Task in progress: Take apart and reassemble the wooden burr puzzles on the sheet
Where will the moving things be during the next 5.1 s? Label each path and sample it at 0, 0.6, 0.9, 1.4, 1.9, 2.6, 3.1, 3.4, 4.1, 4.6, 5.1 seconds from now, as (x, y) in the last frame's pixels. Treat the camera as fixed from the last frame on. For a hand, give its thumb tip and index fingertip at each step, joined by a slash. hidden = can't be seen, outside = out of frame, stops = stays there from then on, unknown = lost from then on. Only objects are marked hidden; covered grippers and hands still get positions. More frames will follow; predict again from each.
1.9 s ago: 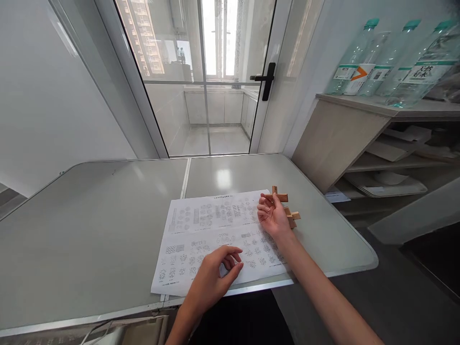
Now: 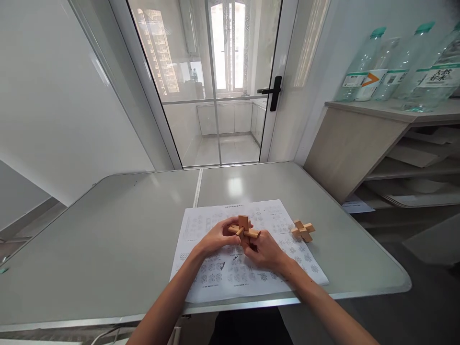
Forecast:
reddish wooden notched puzzle piece: (244, 231) (239, 226) (238, 226) (238, 226) (237, 228) (239, 228) (240, 226) (239, 224) (241, 223) (248, 213) (245, 215)
reddish wooden slotted puzzle piece: hidden hidden hidden hidden hidden hidden (241, 231) (241, 234) (240, 235) (223, 221) (217, 222)
left hand: (242, 241)/(251, 221) (244, 245)/(240, 213) (245, 244)/(239, 213) (246, 247)/(238, 213) (249, 251)/(240, 213) (250, 251)/(247, 224) (248, 244)/(248, 231) (248, 243)/(247, 235) (249, 244)/(250, 240) (224, 215)/(228, 219) (223, 218)/(224, 224)
right hand: (243, 247)/(247, 253) (249, 221)/(254, 238) (248, 222)/(252, 236) (247, 222)/(253, 233) (248, 222)/(250, 233) (248, 221)/(249, 234) (249, 219)/(251, 233) (250, 218)/(254, 233) (251, 216)/(254, 230) (258, 210)/(261, 226) (256, 212)/(260, 226)

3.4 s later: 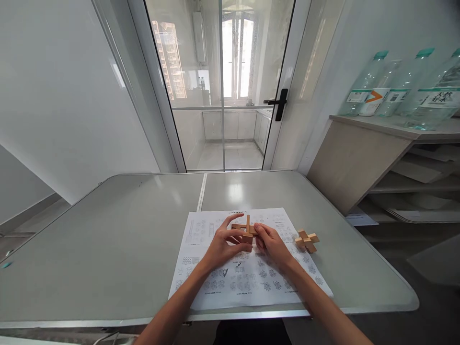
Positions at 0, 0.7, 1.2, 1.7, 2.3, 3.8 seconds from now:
reddish wooden notched puzzle piece: (245, 229) (246, 228) (254, 219) (251, 221) (245, 231) (261, 217)
reddish wooden slotted puzzle piece: (247, 240) (246, 241) (228, 225) (222, 226) hidden hidden
reddish wooden slotted puzzle piece: (248, 223) (249, 224) (256, 221) (254, 222) (249, 230) (238, 230)
left hand: (253, 249)/(253, 241) (254, 250)/(255, 246) (230, 219)/(233, 224) (228, 223)/(228, 228) (251, 247)/(242, 216) (244, 243)/(240, 216)
right hand: (256, 224)/(259, 239) (257, 222)/(259, 237) (264, 217)/(266, 232) (262, 218)/(265, 233) (256, 224)/(262, 239) (272, 215)/(273, 230)

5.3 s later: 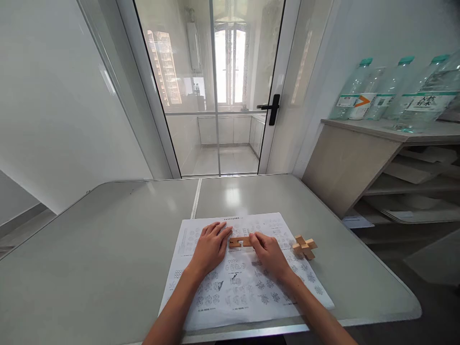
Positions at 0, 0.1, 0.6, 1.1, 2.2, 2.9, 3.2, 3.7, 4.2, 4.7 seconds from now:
reddish wooden notched puzzle piece: (241, 242) (239, 245) (238, 240) hidden (204, 234) stops
light wooden notched puzzle block: (304, 248) (304, 248) (304, 248) (304, 248) (304, 248) (276, 237) (242, 235) (237, 237) (237, 241) (240, 241)
left hand: (227, 236)/(234, 229) (226, 234)/(232, 227) (231, 235)/(233, 228) (226, 239)/(235, 231) (226, 241)/(233, 247) (229, 241)/(235, 244) (242, 251)/(238, 225) (243, 252)/(238, 229) (247, 254)/(236, 237) (247, 257)/(240, 233)
right hand: (250, 234)/(260, 250) (247, 237)/(257, 253) (246, 241)/(243, 238) (246, 244)/(241, 243) (276, 243)/(274, 241) (281, 243)/(282, 241) (251, 236)/(250, 234) (244, 239)/(244, 241) (246, 248)/(247, 248) (248, 248)/(249, 251)

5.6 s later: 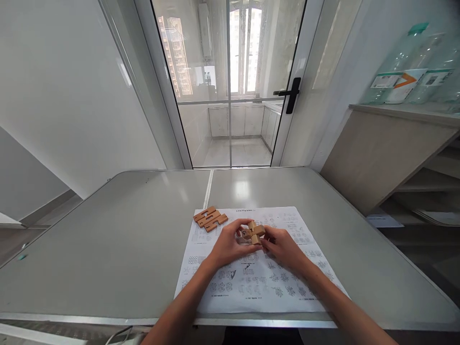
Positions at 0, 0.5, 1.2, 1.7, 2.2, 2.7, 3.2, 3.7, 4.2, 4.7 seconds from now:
light wooden notched puzzle block: (254, 232) (252, 233) (251, 228) (253, 230) (254, 246) (255, 245) (257, 236) (255, 240) (252, 246) (246, 244)
light wooden notched puzzle block: hidden hidden (245, 218) (242, 214) (251, 227) (247, 232) (246, 231) (244, 231) (242, 230) (234, 230)
left hand: (261, 249)/(253, 224) (261, 249)/(255, 224) (246, 221)/(246, 225) (244, 221)/(243, 220) (249, 226)/(252, 233) (253, 230)/(253, 239) (252, 229)/(255, 238) (255, 231)/(255, 236) (255, 232)/(243, 239) (232, 212)/(237, 217)
right hand: (261, 240)/(263, 245) (258, 242)/(257, 230) (256, 233)/(254, 229) (256, 236)/(255, 229) (259, 230)/(255, 230) (260, 231)/(260, 233) (257, 241)/(264, 242) (257, 248)/(264, 248) (254, 251)/(267, 260) (254, 249)/(261, 254)

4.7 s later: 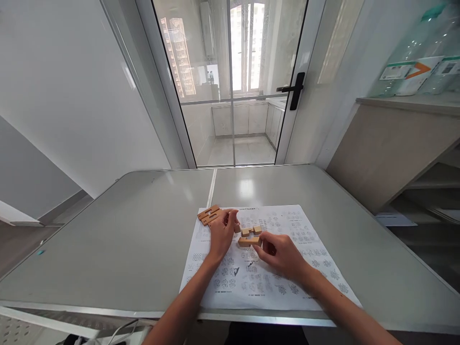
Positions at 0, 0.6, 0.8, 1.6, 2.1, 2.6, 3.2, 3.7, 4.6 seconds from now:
light wooden notched puzzle block: (249, 241) (252, 239) (253, 239) (254, 237) hidden hidden (230, 227) stops
light wooden notched puzzle block: (236, 227) (241, 219) (249, 224) (251, 228) (234, 226) (217, 224) stops
light wooden notched puzzle block: (252, 231) (252, 231) (252, 231) (253, 232) hidden hidden (226, 225) stops
left hand: (235, 210)/(239, 215) (244, 219)/(246, 212) (247, 223)/(253, 220) (259, 240)/(258, 223) (246, 232)/(249, 219) (241, 232)/(250, 222) (254, 245)/(260, 241) stops
right hand: (257, 246)/(264, 252) (263, 234)/(272, 245) (262, 236)/(270, 245) (263, 231)/(262, 223) (261, 237)/(255, 233) (262, 236)/(257, 239) (261, 237)/(262, 245) stops

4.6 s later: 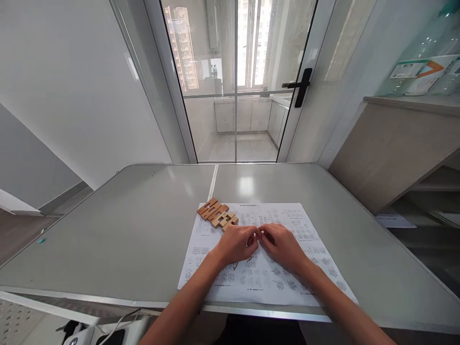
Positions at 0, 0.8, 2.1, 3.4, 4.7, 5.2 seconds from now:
left hand: (253, 241)/(257, 240) (252, 241)/(258, 241) (210, 209)/(207, 204) (216, 210)/(206, 200) (216, 209)/(213, 202) (215, 208)/(213, 201)

